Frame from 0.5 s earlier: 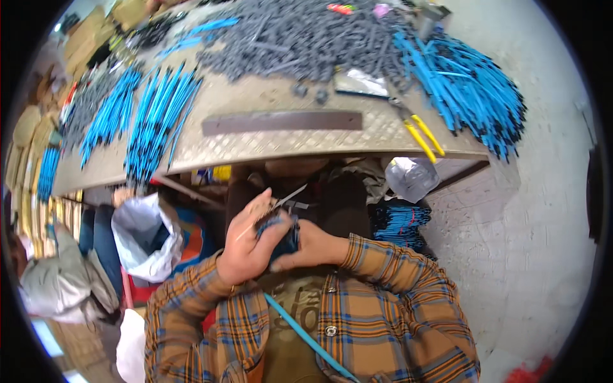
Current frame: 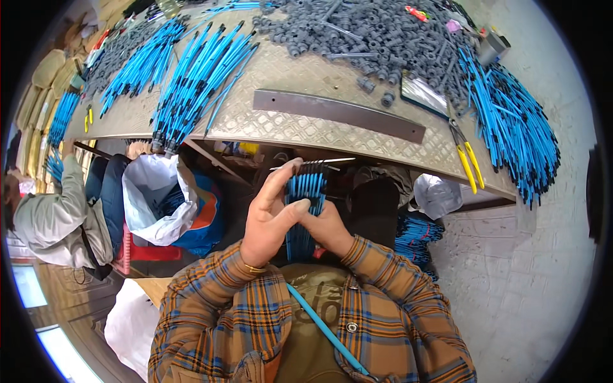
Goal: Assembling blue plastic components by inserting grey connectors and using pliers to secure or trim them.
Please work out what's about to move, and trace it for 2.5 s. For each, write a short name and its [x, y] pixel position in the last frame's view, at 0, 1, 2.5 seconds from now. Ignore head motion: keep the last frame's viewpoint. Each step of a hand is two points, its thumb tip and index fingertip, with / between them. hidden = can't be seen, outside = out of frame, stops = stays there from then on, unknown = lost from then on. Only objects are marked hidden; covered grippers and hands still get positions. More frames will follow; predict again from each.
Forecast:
grey plastic connector: [366, 84] [366, 84] [307, 115]
left hand: [308, 207]/[305, 172] [285, 158]/[291, 150] [292, 107]/[303, 104]

